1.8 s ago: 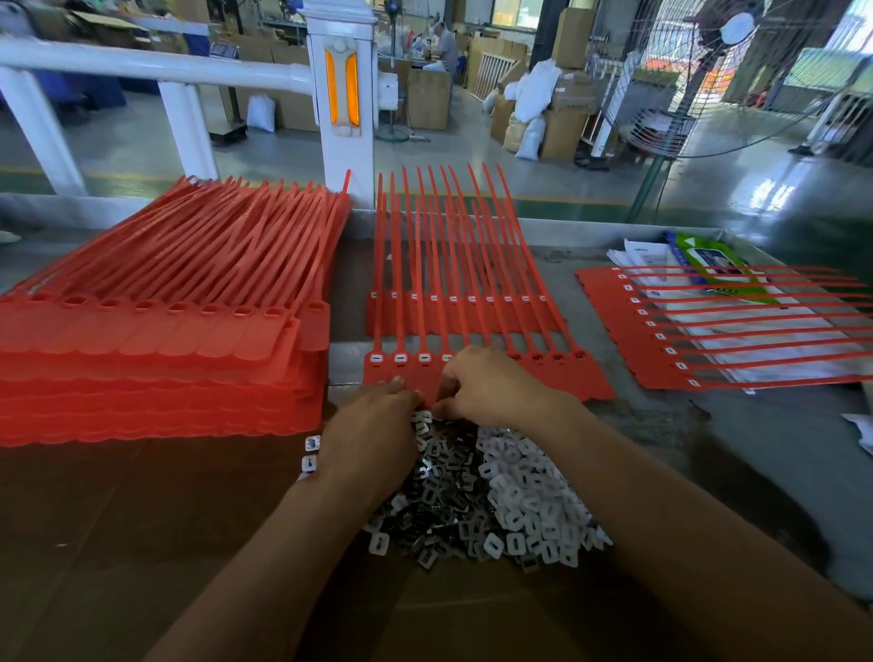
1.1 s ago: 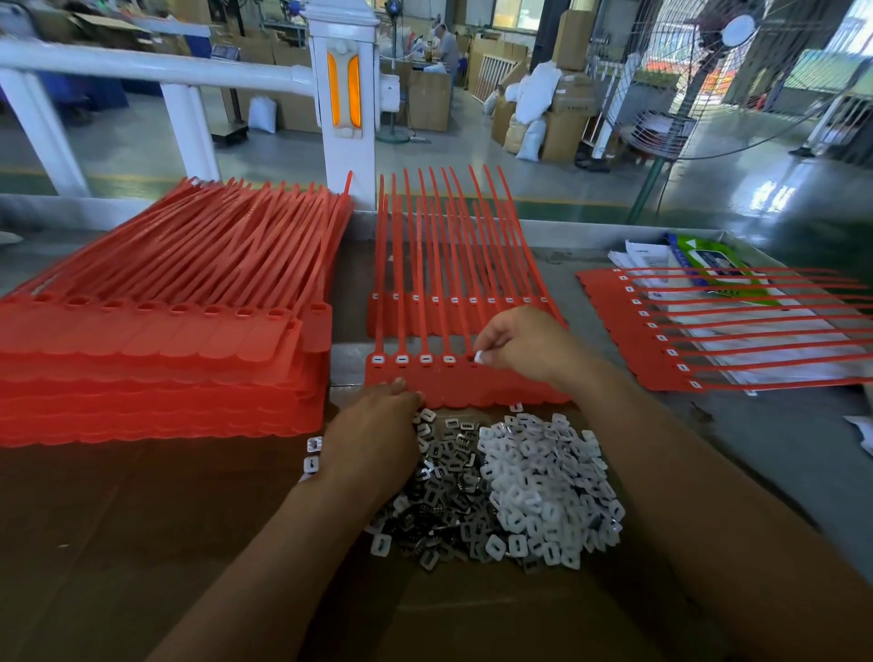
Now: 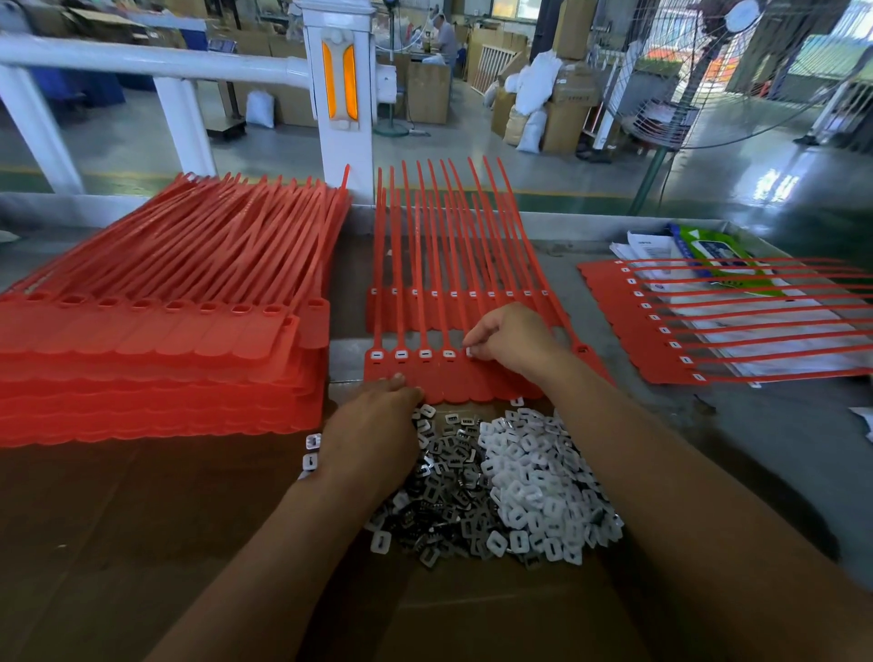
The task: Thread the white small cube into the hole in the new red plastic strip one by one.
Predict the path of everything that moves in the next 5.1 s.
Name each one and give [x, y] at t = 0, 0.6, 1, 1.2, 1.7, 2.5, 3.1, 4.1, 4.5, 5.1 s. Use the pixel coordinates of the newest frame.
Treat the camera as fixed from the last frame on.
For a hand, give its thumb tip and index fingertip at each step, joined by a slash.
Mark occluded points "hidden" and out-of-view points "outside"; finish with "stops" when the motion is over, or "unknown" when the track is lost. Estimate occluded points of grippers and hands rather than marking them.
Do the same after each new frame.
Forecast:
small white cube insert: hidden hidden hidden hidden hidden [460, 371] [494, 348] stops
left hand: [400, 405]/[425, 370] [402, 405]/[425, 365] [401, 405]/[424, 365] [404, 405]/[427, 366] [401, 405]/[445, 356] [402, 404]/[425, 367] [400, 404]/[423, 367] [401, 405]/[424, 366] stops
right hand: [461, 354]/[461, 348] [471, 351]/[468, 339] [473, 352]/[468, 340] [468, 354]/[465, 343] [429, 406]/[415, 394] [455, 361]/[449, 367] [487, 340]/[483, 341] [484, 352]/[492, 336] [483, 351]/[495, 341] [416, 394]/[406, 387]

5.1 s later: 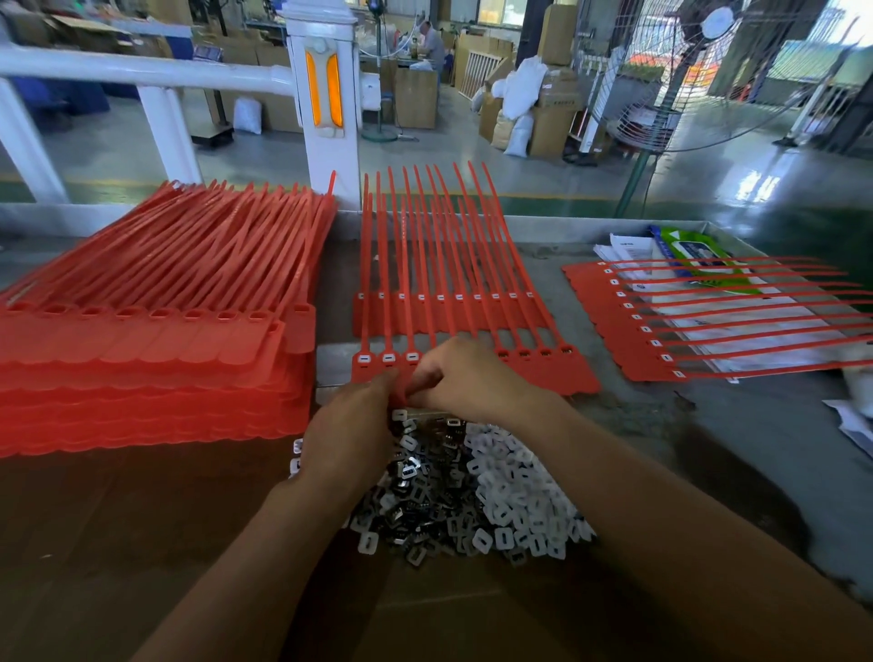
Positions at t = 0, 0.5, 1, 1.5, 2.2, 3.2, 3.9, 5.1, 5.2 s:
small white cube insert: hidden hidden [459, 365] [504, 348] [501, 353] hidden [502, 354] stops
left hand: [401, 399]/[410, 361] [394, 395]/[412, 360] [375, 402]/[397, 361] [372, 402]/[396, 357] [374, 402]/[396, 370] [375, 401]/[397, 361] [392, 398]/[412, 372] [376, 400]/[398, 378] [375, 399]/[399, 373]
right hand: [402, 396]/[393, 389] [412, 399]/[410, 400] [451, 368]/[453, 360] [500, 341]/[497, 340] [494, 356]/[499, 338] [475, 346]/[476, 342] [406, 421]/[401, 409] [531, 349]/[529, 335] [532, 350]/[524, 330]

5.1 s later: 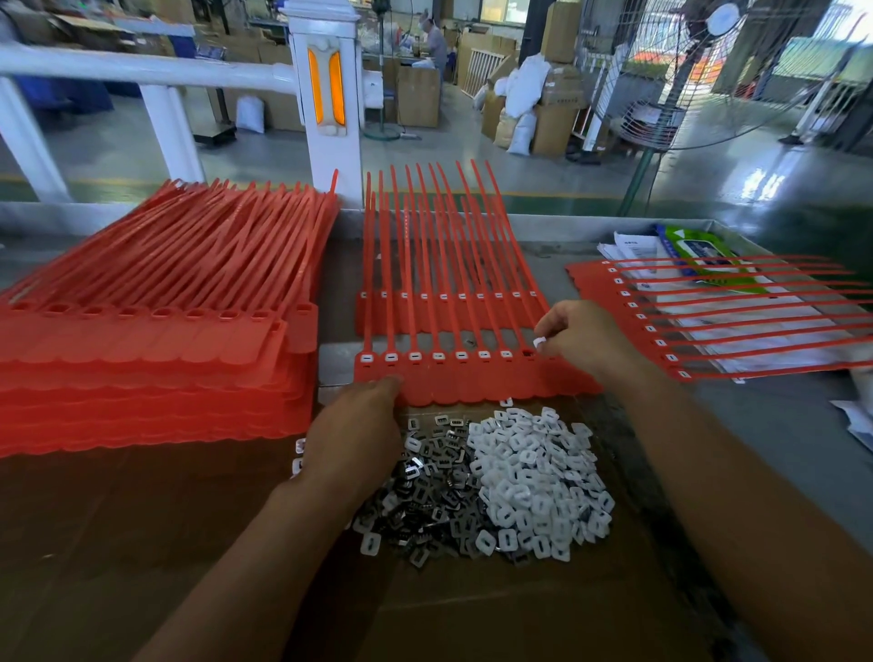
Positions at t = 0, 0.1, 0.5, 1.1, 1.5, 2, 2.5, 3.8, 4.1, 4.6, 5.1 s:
small white cube insert: hidden hidden hidden hidden hidden hidden hidden [488, 365] [534, 347] [549, 350] [547, 351]
right hand: [534, 349]/[532, 335] [535, 350]/[528, 329] [528, 344]/[524, 333] [529, 350]/[515, 345] [520, 354]/[522, 338] [519, 356]/[522, 340] [479, 349]/[474, 341] [481, 370]/[471, 357] [531, 348]/[526, 341] [544, 347]/[537, 341] [542, 352]/[538, 339]

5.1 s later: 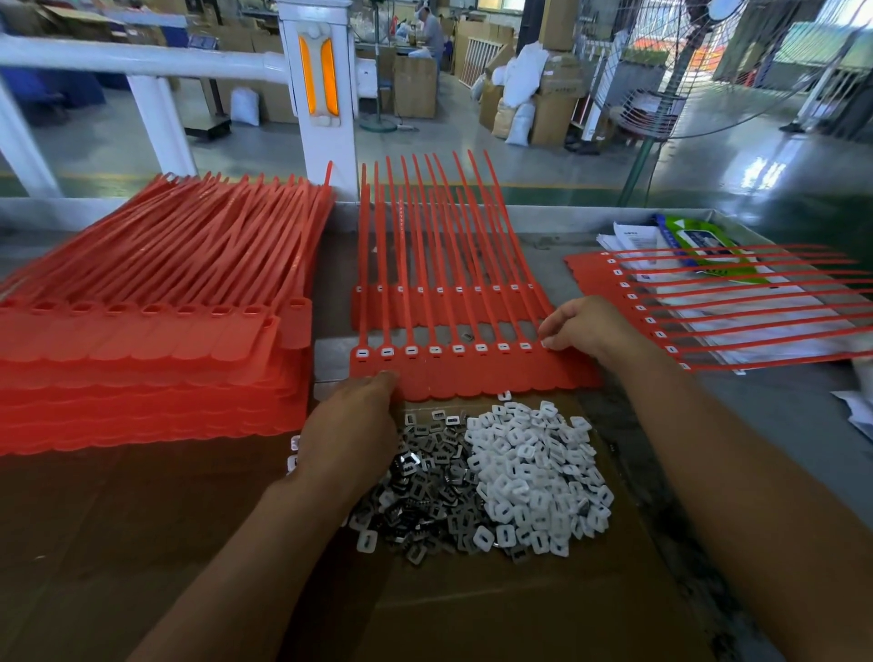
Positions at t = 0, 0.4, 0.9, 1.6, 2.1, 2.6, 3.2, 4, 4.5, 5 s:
small white cube insert: [505, 396] [505, 396] [505, 396] [504, 399] [502, 402] [504, 397] [508, 389] [568, 339] stops
right hand: [541, 345]/[536, 332] [540, 346]/[537, 335] [533, 331]/[530, 324] [504, 398]/[498, 399] [495, 394]/[494, 385] [482, 392]/[502, 395] [511, 378]/[493, 383] [571, 333]/[556, 332] [567, 340]/[554, 329] [564, 340]/[557, 328]

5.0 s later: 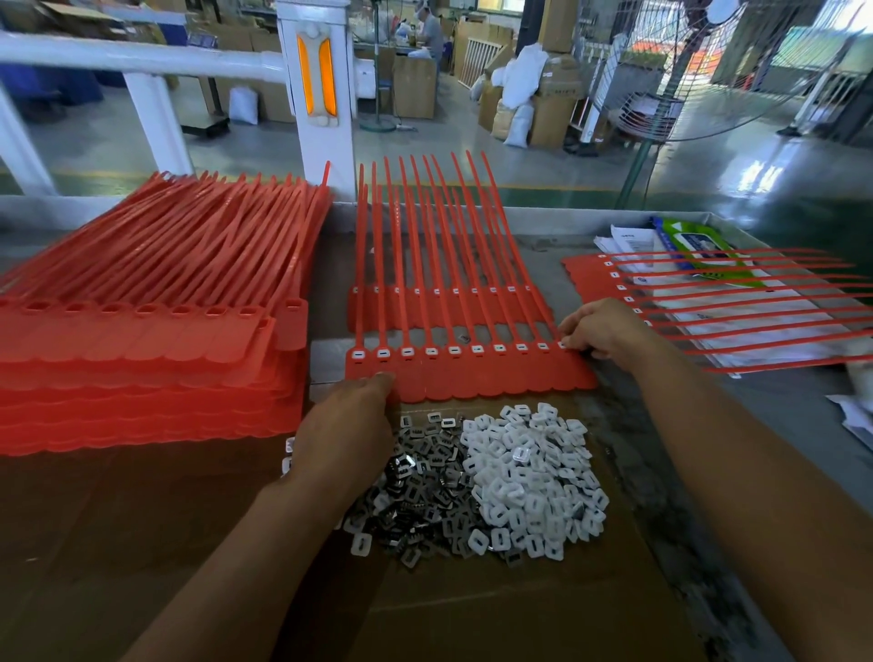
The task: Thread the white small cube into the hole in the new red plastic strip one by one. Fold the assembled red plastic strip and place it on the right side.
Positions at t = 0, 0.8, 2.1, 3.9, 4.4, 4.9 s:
red plastic seal strip sheet: [446, 318] [448, 317] [440, 267] [443, 296] stops
red plastic seal strip sheet: [147, 291] [147, 291] [147, 291] hidden [118, 289] [93, 243]
small white cube insert: [454, 349] [453, 349] [440, 292] stops
small white cube insert: [477, 349] [476, 348] [459, 292] stops
small white cube insert: [499, 348] [499, 346] [479, 290] [473, 287] stops
small white cube insert: [521, 347] [520, 346] [497, 290] [491, 286] stops
small white cube insert: [542, 345] [542, 345] [515, 288] stops
small white cube insert: [563, 344] [563, 339] [533, 286] stops
left hand: [369, 399]/[393, 364] [372, 394]/[392, 366] [393, 384]/[394, 356] [386, 400]/[384, 399] [385, 403]/[383, 400] [388, 392]/[391, 371]
right hand: [560, 342]/[553, 330] [563, 367]/[565, 358] [533, 315]/[545, 298] unknown

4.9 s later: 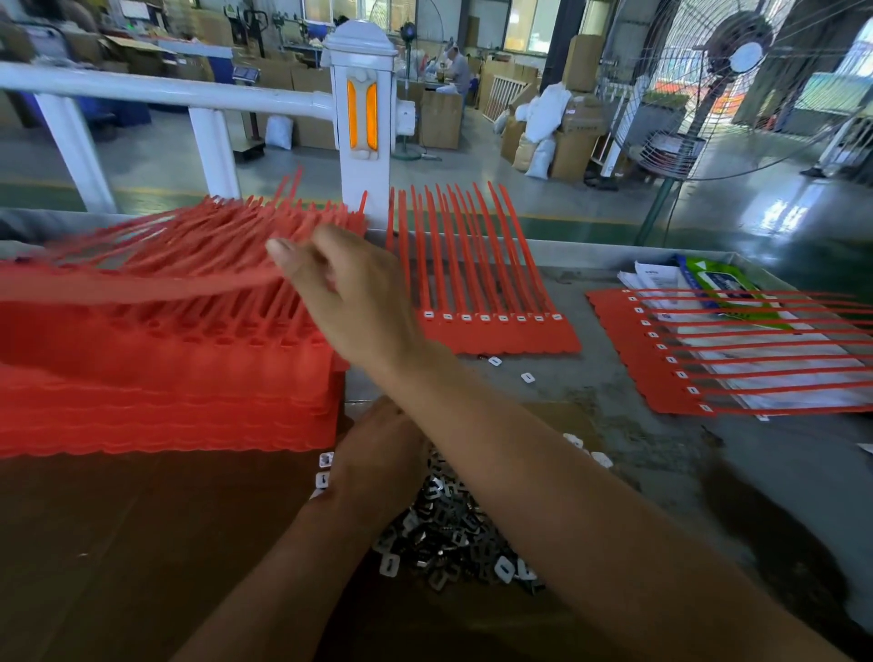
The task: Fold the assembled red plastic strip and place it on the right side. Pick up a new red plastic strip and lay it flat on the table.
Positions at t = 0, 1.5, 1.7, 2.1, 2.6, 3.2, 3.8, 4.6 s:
red plastic seal strip sheet: [170, 265] [479, 327] [479, 338] stops
left hand: [418, 415]/[421, 395] [406, 394]/[356, 329] [406, 402]/[405, 353] [408, 407]/[421, 385] [375, 421]/[406, 394] [379, 422]/[412, 407] [386, 426]/[409, 411] [385, 424]/[412, 404]
right hand: [281, 240]/[307, 268] [579, 366]/[573, 343] [576, 380]/[572, 354] [578, 385]/[591, 362] [577, 385]/[587, 364] [461, 421]/[452, 412] [457, 431]/[453, 428] [459, 429]/[442, 431]

